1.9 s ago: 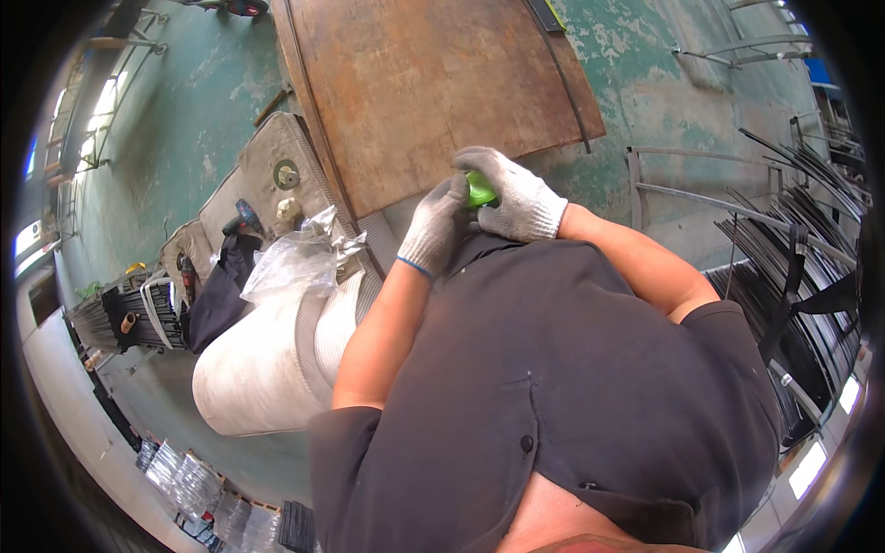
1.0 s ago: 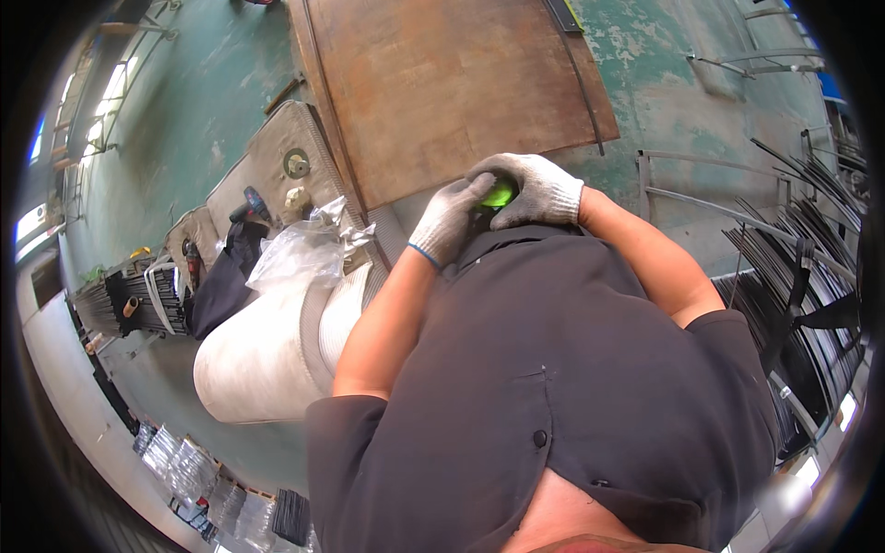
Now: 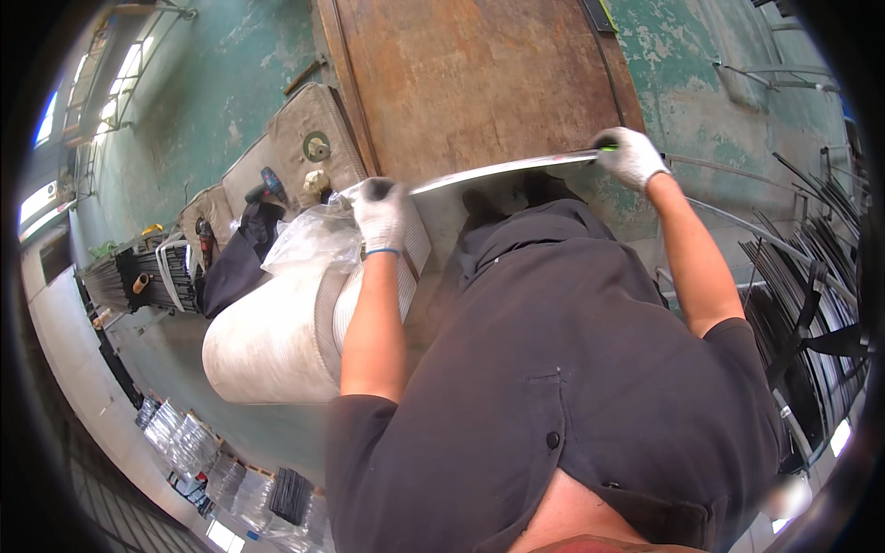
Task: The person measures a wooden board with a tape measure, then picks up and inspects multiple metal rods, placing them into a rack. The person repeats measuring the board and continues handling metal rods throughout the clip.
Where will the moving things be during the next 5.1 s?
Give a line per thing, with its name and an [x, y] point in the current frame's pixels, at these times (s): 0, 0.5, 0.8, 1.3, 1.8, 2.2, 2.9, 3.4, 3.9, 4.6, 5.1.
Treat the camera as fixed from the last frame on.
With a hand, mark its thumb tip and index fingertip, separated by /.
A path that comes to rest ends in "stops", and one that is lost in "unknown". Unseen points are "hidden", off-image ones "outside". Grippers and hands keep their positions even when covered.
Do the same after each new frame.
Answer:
green tape measure: [607, 145] [637, 152] [633, 151] [632, 149] [659, 144] [658, 143] [657, 142] [610, 112] [585, 97] stops
U-shaped dark metal rod: [610, 86] [610, 86] [610, 86] [610, 86] [610, 86] [610, 86] [610, 86] [610, 86] [604, 48] [591, 44] [598, 52]
left hand: [403, 187]/[395, 187] [385, 196]/[378, 196] [383, 196]/[378, 199] [384, 197]/[377, 203] [378, 199]/[372, 203] [378, 198]/[373, 203] [378, 201]/[373, 205] [370, 191]/[369, 201] [386, 199]/[373, 201] [386, 194]/[379, 197] [382, 166]/[374, 166]
right hand: [601, 157]/[600, 148] [629, 159]/[632, 155] [625, 157]/[628, 155] [620, 158]/[625, 154] [647, 153]/[654, 146] [648, 155]/[655, 147] [646, 153]/[652, 145] [596, 118]/[608, 116] [585, 92]/[599, 78] [604, 70]/[609, 71] [605, 71]/[612, 68]

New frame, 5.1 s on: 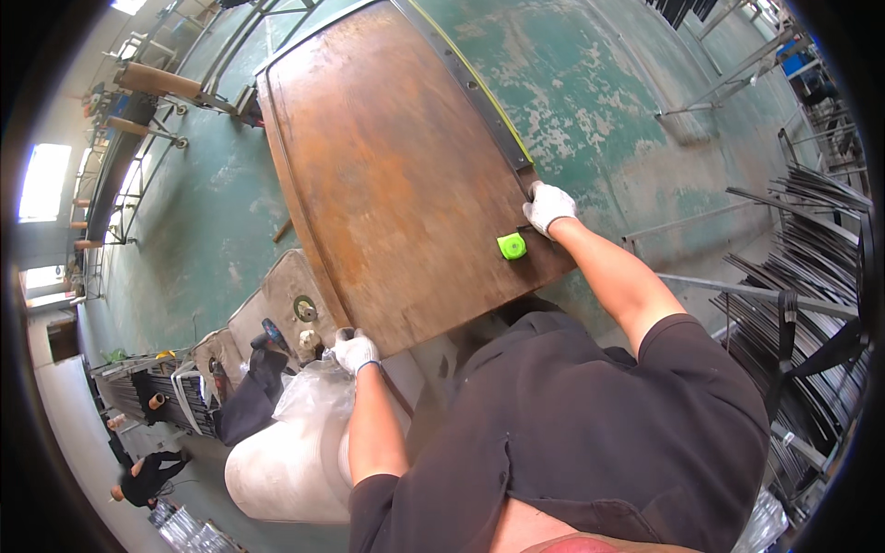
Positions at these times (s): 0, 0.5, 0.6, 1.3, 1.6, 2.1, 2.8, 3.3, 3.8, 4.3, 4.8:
green tape measure: [512, 246] [512, 246] [512, 246] [489, 280] [473, 314] [549, 257] [583, 235] [581, 228] [577, 230] [577, 215] [569, 259]
U-shaped dark metal rod: [521, 187] [529, 203] stops
left hand: [359, 331]/[352, 331] [364, 348]/[356, 347] [365, 349]/[357, 347] [429, 327]/[422, 321] [458, 315]/[456, 310] [374, 333]/[369, 335] [341, 339]/[338, 340] [349, 337]/[346, 338] [345, 339]/[343, 339] [386, 342]/[381, 341] [434, 303]/[430, 300]
right hand: [530, 205]/[537, 197] [557, 254]/[568, 243] [559, 257]/[569, 246] [491, 296]/[483, 272] [477, 331]/[467, 303] [544, 265]/[547, 253] [579, 239]/[581, 228] [578, 234]/[578, 226] [572, 236]/[575, 226] [566, 221]/[574, 212] [558, 263]/[561, 265]

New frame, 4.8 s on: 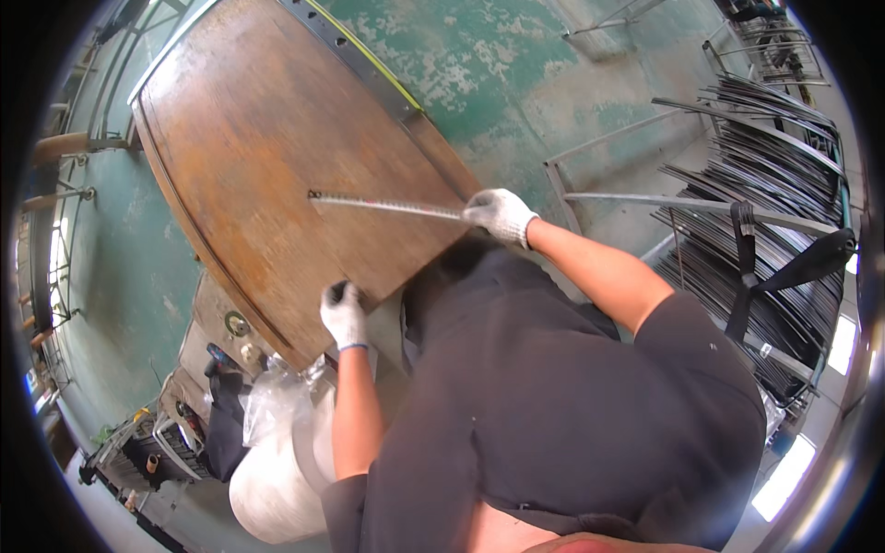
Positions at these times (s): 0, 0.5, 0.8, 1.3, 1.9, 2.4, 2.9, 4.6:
green tape measure: [478, 209] [453, 166] [411, 164] [441, 143] [452, 125] [516, 129] [588, 167] [586, 96]
clear bottle of amber drink: hidden hidden hidden hidden hidden hidden [443, 108] [399, 154]
left hand: [349, 287]/[344, 285] [405, 196]/[408, 191] [411, 172]/[395, 170] [424, 143]/[408, 139] [457, 111]/[456, 110] [487, 127]/[499, 129] [563, 181]/[569, 168] [575, 108]/[574, 94]
right hand: [466, 216]/[472, 217] [445, 167]/[441, 171] [407, 165]/[401, 169] [409, 111]/[401, 115] outside outside [379, 54]/[374, 55] [387, 120]/[382, 122]

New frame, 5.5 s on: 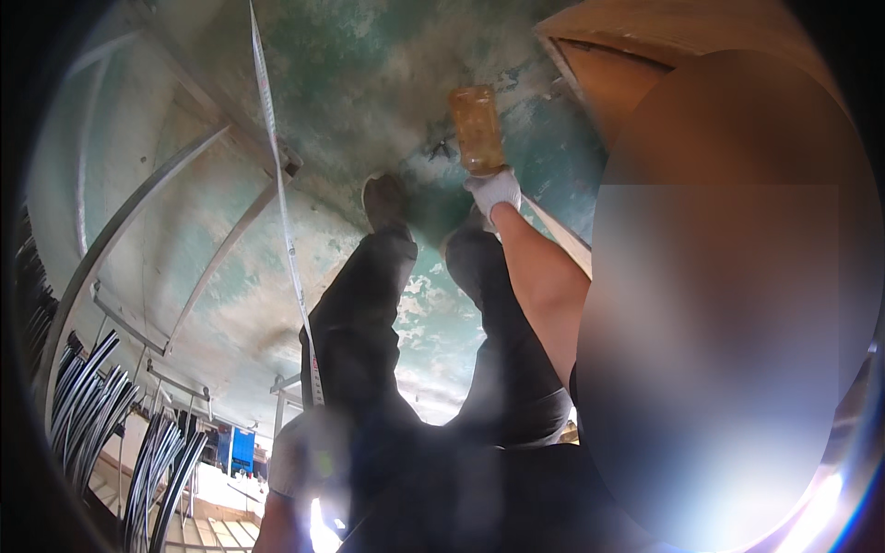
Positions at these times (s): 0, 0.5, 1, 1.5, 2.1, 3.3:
green tape measure: [318, 449] [329, 453] [334, 446] [336, 443] [316, 430] outside
clear bottle of amber drink: [476, 130] [530, 90] [530, 82] [511, 81] [548, 92] [548, 92]
left hand: [322, 420]/[331, 428] [320, 409]/[338, 431] [327, 406]/[344, 427] [322, 399]/[342, 421] [300, 394]/[319, 411] outside
right hand: [470, 179]/[489, 175] [533, 82]/[529, 90] [545, 95]/[522, 105] [523, 79]/[523, 73] [548, 194]/[546, 180] [758, 396]/[760, 395]

